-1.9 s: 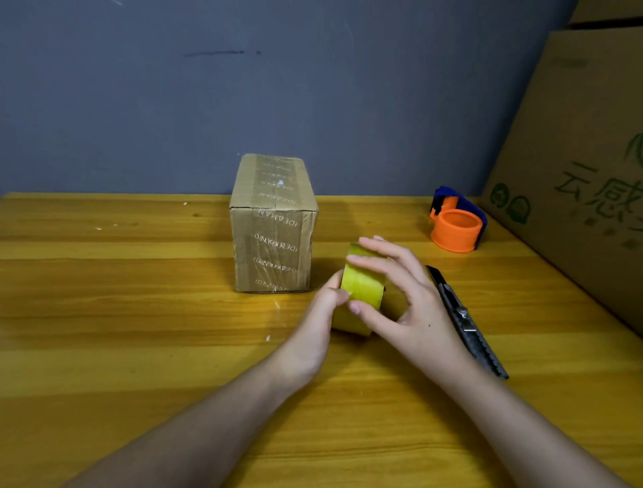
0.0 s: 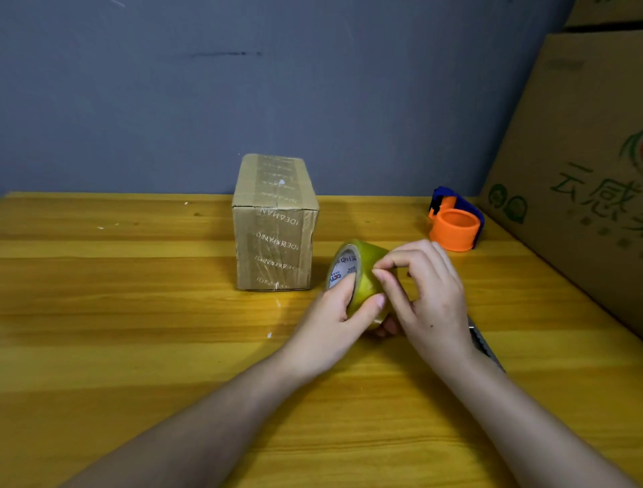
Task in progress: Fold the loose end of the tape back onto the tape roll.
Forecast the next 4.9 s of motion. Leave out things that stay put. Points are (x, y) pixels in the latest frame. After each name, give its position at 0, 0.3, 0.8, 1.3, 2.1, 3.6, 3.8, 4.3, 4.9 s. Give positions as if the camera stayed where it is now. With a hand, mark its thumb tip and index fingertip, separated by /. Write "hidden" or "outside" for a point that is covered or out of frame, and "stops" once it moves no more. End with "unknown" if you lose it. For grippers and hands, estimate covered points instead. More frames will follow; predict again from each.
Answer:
yellow packing tape roll: (360, 282) (360, 280) (359, 280) (372, 289) (370, 279) (388, 286) (390, 285) (374, 271) (379, 298)
left hand: (386, 299)/(392, 296) (385, 301)/(391, 294) (390, 305)/(389, 295) (387, 287)/(390, 293) (395, 291)/(375, 297) (403, 282)/(381, 290) (404, 281)/(380, 290) (389, 267)/(367, 274) (395, 294)/(379, 304)
right hand: (378, 264)/(381, 263) (375, 272)/(370, 239) (376, 265)/(376, 265) (392, 259)/(395, 262) (400, 253)/(404, 254) (421, 243)/(426, 242) (422, 245)/(426, 243) (418, 247)/(416, 241) (456, 221)/(454, 228)

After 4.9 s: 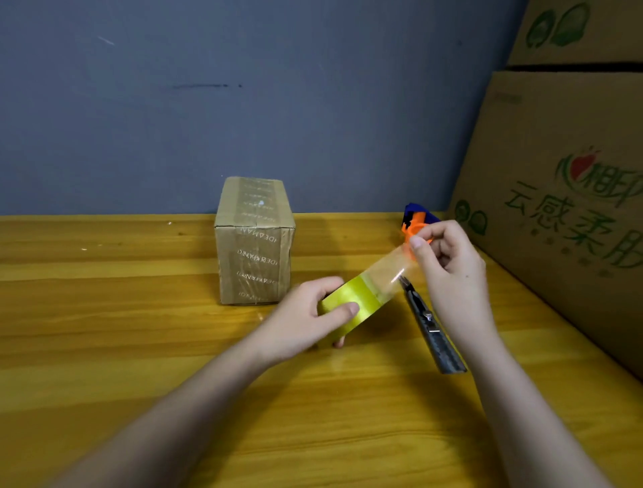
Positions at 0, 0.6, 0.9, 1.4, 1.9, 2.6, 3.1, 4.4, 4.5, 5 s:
yellow packing tape roll: (350, 306) (340, 296) (339, 292) (316, 319) (319, 324) (306, 326) (309, 326) (309, 326) (309, 326) (315, 326)
left hand: (363, 302)/(351, 311) (361, 285)/(342, 299) (354, 275)/(346, 291) (339, 276)/(300, 259) (321, 211)/(319, 210) (315, 205)/(316, 215) (314, 198)/(313, 219) (306, 201)/(314, 221) (308, 204)/(317, 224) (313, 201)/(307, 226)
right hand: (414, 236)/(413, 241) (413, 235)/(412, 232) (403, 230)/(404, 228) (332, 186)/(338, 185) (319, 189)/(322, 183) (365, 187)/(372, 181) (341, 223)/(350, 218) (340, 220)/(334, 211) (341, 219)/(335, 213) (343, 220)/(343, 221)

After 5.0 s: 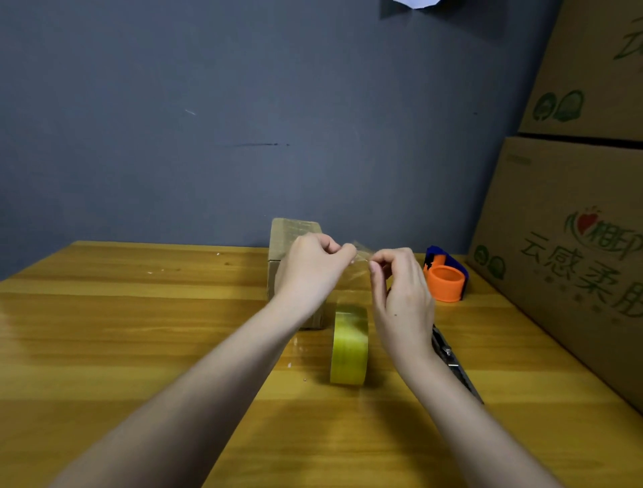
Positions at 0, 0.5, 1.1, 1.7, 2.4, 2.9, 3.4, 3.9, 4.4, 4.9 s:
yellow packing tape roll: (350, 346) (353, 349) (352, 346) (352, 345) (353, 344) (355, 340) (346, 337) (336, 326) (331, 328) (344, 336)
left hand: (352, 245)/(345, 264) (355, 245)/(343, 255) (364, 257)/(368, 249) (357, 255)/(359, 258) (318, 250)/(330, 271) (367, 327)/(367, 343) (355, 306)/(359, 325) (345, 311)/(339, 329) (338, 318)/(331, 336) (355, 337)/(351, 345)
right hand: (375, 261)/(375, 261) (373, 261)/(375, 261) (379, 258)/(377, 260) (374, 256)/(371, 255) (369, 257)/(366, 263) (367, 255)/(363, 255) (381, 250)/(381, 253) (370, 278)/(367, 282) (357, 293)/(352, 296) (355, 306)/(349, 300)

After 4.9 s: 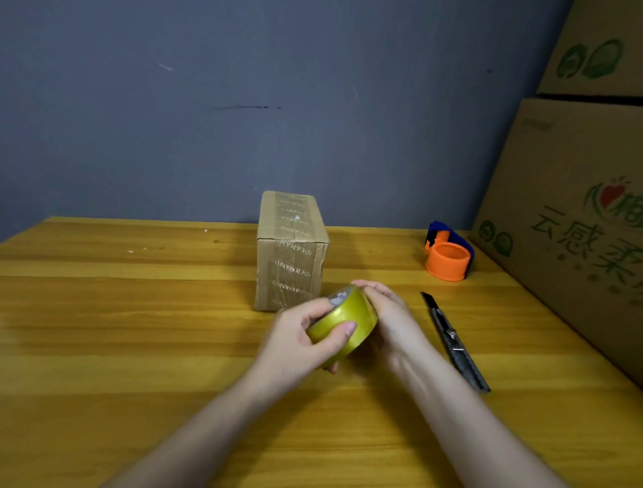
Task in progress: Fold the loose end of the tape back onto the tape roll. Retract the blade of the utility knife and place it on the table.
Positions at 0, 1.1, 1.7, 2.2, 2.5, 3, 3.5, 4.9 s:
yellow packing tape roll: (343, 323) (372, 307) (393, 298) (397, 247) (389, 252) (396, 256) stops
black utility knife: (453, 341) (453, 341) (453, 341) (453, 341) (453, 341) (453, 341) (454, 343) (367, 290)
left hand: (355, 325)/(351, 334) (389, 308)/(377, 311) (423, 314)/(400, 300) (415, 260)/(413, 240) (403, 265)/(401, 254) (410, 272)/(407, 253) (458, 326)/(459, 316) (365, 296)/(366, 314)
right hand: (355, 288)/(348, 282) (369, 232)/(337, 264) (388, 243)/(362, 254) (417, 241)/(418, 233) (407, 257)/(411, 246) (418, 265)/(424, 252) (448, 299)/(443, 305) (367, 279)/(364, 278)

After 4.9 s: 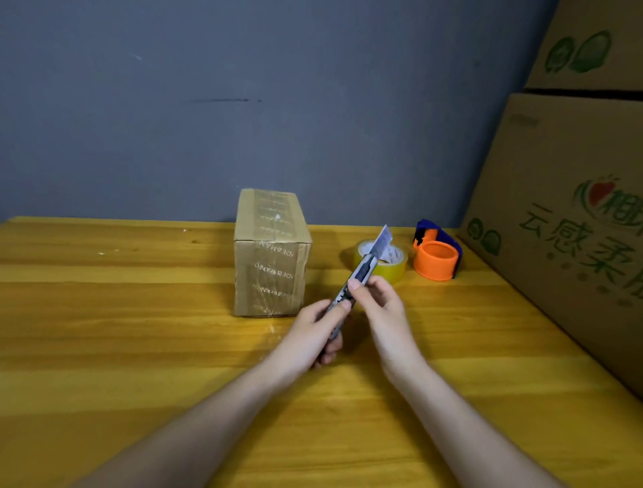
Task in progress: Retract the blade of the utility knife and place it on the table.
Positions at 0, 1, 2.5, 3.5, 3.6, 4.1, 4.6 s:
black utility knife: (351, 293) (344, 303) (345, 291) (345, 278) (344, 275) (335, 272) (336, 273)
left hand: (348, 300)/(349, 319) (345, 310)/(351, 322) (348, 317)/(361, 316) (355, 301)/(353, 295) (345, 292)/(346, 290) (332, 286)/(324, 283) (332, 287)/(324, 282)
right hand: (350, 281)/(347, 281) (336, 291)/(331, 281) (340, 292)/(326, 290) (344, 287)/(344, 275) (343, 284)/(343, 274) (337, 280)/(331, 273) (348, 284)/(336, 288)

